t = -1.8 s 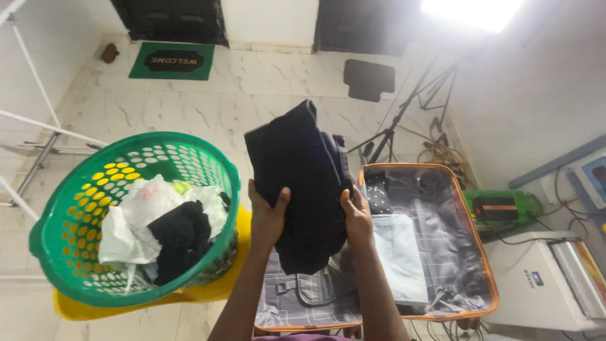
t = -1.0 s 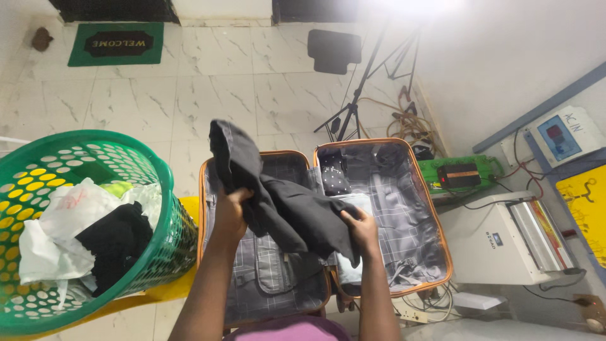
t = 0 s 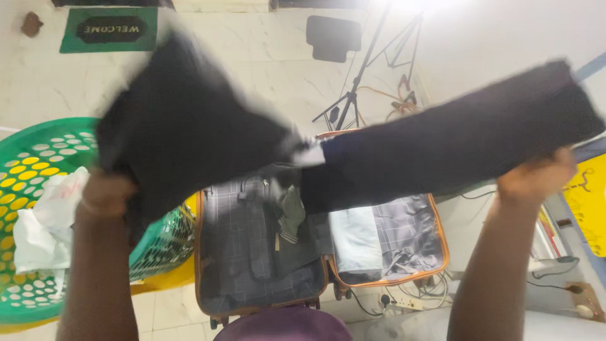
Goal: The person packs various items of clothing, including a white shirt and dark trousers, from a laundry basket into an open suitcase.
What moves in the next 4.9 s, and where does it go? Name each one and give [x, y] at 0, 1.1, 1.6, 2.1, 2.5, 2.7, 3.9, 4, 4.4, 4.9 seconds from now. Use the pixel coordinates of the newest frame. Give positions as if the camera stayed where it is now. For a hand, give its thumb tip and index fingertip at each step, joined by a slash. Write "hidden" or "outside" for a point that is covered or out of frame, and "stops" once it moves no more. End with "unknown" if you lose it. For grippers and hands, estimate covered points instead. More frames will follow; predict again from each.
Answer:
black trousers with white waistband: [312, 170] [274, 248] [264, 245] [258, 248] [251, 236] [258, 219] [320, 220] [317, 220] [303, 225] [292, 223]
left hand: [134, 190]/[142, 149] [219, 210]/[215, 214] [241, 191]/[250, 180] [250, 193]/[254, 186] [249, 180]/[246, 166] [238, 198]/[246, 172] [236, 224]/[231, 202] [233, 230]/[216, 209] [240, 250]/[211, 249] [230, 259]/[223, 247]
right hand: [552, 142]/[531, 122] [270, 200]/[272, 196] [277, 209]/[274, 210] [307, 173]/[297, 170] [271, 193]/[272, 144] [253, 161]/[249, 108] [423, 186]/[428, 177] [417, 187]/[426, 178] [358, 209]/[371, 191] [213, 258]/[236, 227]

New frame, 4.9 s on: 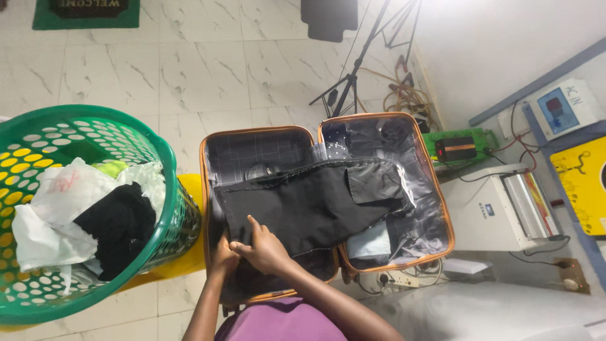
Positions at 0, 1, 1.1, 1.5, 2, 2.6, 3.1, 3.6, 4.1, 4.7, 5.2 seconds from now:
black trousers with white waistband: [308, 208] [313, 203] [318, 201] [325, 197] [336, 199] [325, 196] [341, 197] [347, 195] [352, 191] [368, 174] [355, 208]
left hand: [246, 244]/[237, 232] [248, 177]/[246, 176] [251, 171]/[245, 174] [278, 206]/[268, 218] [294, 208]/[273, 216] [275, 195]/[271, 201] [295, 171]/[300, 137] [328, 166]/[321, 152] [323, 178]/[306, 189] [343, 171]/[364, 178] [334, 190]/[352, 197]
right hand: [233, 244]/[254, 213] [283, 252]/[278, 223] [297, 247]/[295, 222] [316, 240]/[319, 212] [323, 246]/[319, 219] [294, 250]/[292, 215] [354, 243]/[342, 210] [367, 230]/[378, 219] [330, 229]/[348, 196] [391, 206]/[392, 167] [380, 238]/[373, 211]

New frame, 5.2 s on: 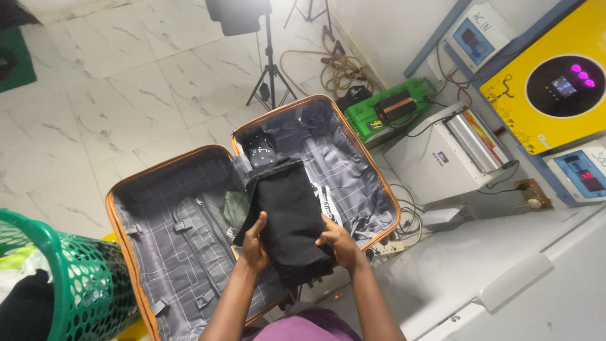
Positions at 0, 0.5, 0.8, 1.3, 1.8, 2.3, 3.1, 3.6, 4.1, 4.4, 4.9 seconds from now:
black trousers with white waistband: [289, 218] [282, 221] [284, 227] [230, 249] [187, 265] [204, 259] [205, 263] [165, 307] [180, 245] [194, 217] [186, 221]
grey suitcase divider flap: [216, 237] [216, 237] [216, 237] [216, 237] [216, 237] [216, 237] [216, 237] [216, 237] [240, 220] [248, 218] [252, 224]
left hand: [257, 210]/[283, 207] [281, 219]/[278, 222] [274, 233]/[271, 223] [205, 271]/[207, 246] [159, 285]/[175, 273] [160, 271]/[183, 257] [191, 277]/[148, 265] [164, 320]/[128, 316] [178, 252]/[144, 251] [188, 219]/[164, 221] [58, 294]/[61, 286]
right hand: [321, 240]/[311, 212] [300, 226]/[319, 206] [310, 227]/[306, 212] [257, 249]/[250, 234] [243, 247]/[231, 253] [145, 339]/[148, 276] [230, 272]/[224, 247] [217, 247]/[226, 243] [257, 224]/[250, 204] [244, 236]/[241, 214] [116, 271]/[107, 251]

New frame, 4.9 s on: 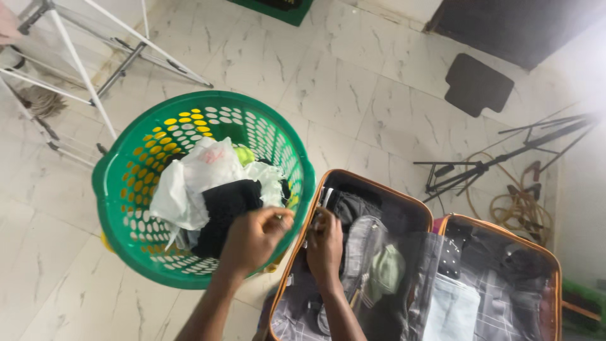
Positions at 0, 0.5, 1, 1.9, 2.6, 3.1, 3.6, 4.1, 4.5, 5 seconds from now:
white plastic bag: [208, 169] [217, 172] [202, 181] [230, 154] [162, 205] [144, 219] [117, 219] [115, 214] [138, 210] [192, 214]
left hand: [287, 221]/[284, 212] [186, 181]/[180, 182] [188, 183]/[189, 186] [209, 151]/[218, 140] [183, 161]/[195, 178] [185, 189]/[190, 205] [180, 191]/[189, 209] [177, 176]/[176, 191] [180, 190]/[180, 206] [199, 175]/[210, 177]
right hand: [307, 230]/[315, 210] [250, 238]/[249, 216] [217, 213]/[216, 190] [300, 180]/[294, 177] [203, 215]/[206, 210] [185, 228]/[191, 209] [182, 221]/[184, 201] [180, 227]/[182, 223] [221, 207]/[238, 202] [265, 211]/[267, 210]

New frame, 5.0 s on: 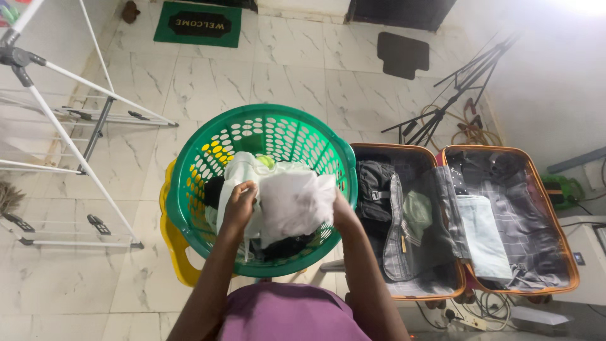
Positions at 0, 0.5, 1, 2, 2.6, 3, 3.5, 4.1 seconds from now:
white plastic bag: [292, 201] [290, 182] [217, 179] [221, 213] stops
white shirt with colourful scribbles: [295, 204] [312, 186] [391, 168] [310, 191] [371, 155] [319, 119] [293, 194] [309, 214]
left hand: [256, 183]/[261, 184] [244, 156]/[256, 163] [145, 165]/[158, 179] [248, 146]/[252, 129] [255, 164]/[243, 147] [152, 14]/[124, 9] [306, 259]/[289, 254] [266, 163]/[275, 178]
right hand: [312, 197]/[312, 197] [342, 168]/[330, 165] [434, 168]/[416, 152] [387, 168]/[390, 167] [581, 43]/[565, 37] [474, 25]/[489, 17] [355, 202]/[364, 200] [298, 264]/[306, 279]

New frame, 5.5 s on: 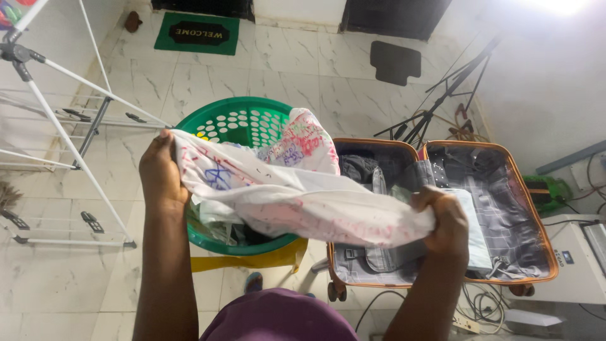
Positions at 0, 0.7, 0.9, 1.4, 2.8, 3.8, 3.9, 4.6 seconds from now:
white shirt with colourful scribbles: [294, 194] [312, 173] [294, 178] [297, 196] [272, 173] [283, 180] [290, 185] [302, 151]
left hand: [176, 135]/[188, 132] [288, 162]/[261, 136] [246, 167]/[239, 142] [279, 159]/[274, 132] [248, 166]/[266, 160] [281, 184]/[287, 167] [294, 196]/[301, 176] [190, 127]/[201, 123]
right hand: [440, 202]/[419, 213] [291, 165]/[286, 163] [316, 161]/[307, 156] [304, 183]/[299, 172] [271, 197]/[259, 185] [294, 169]/[284, 163] [280, 172]/[271, 165] [455, 97]/[437, 95]

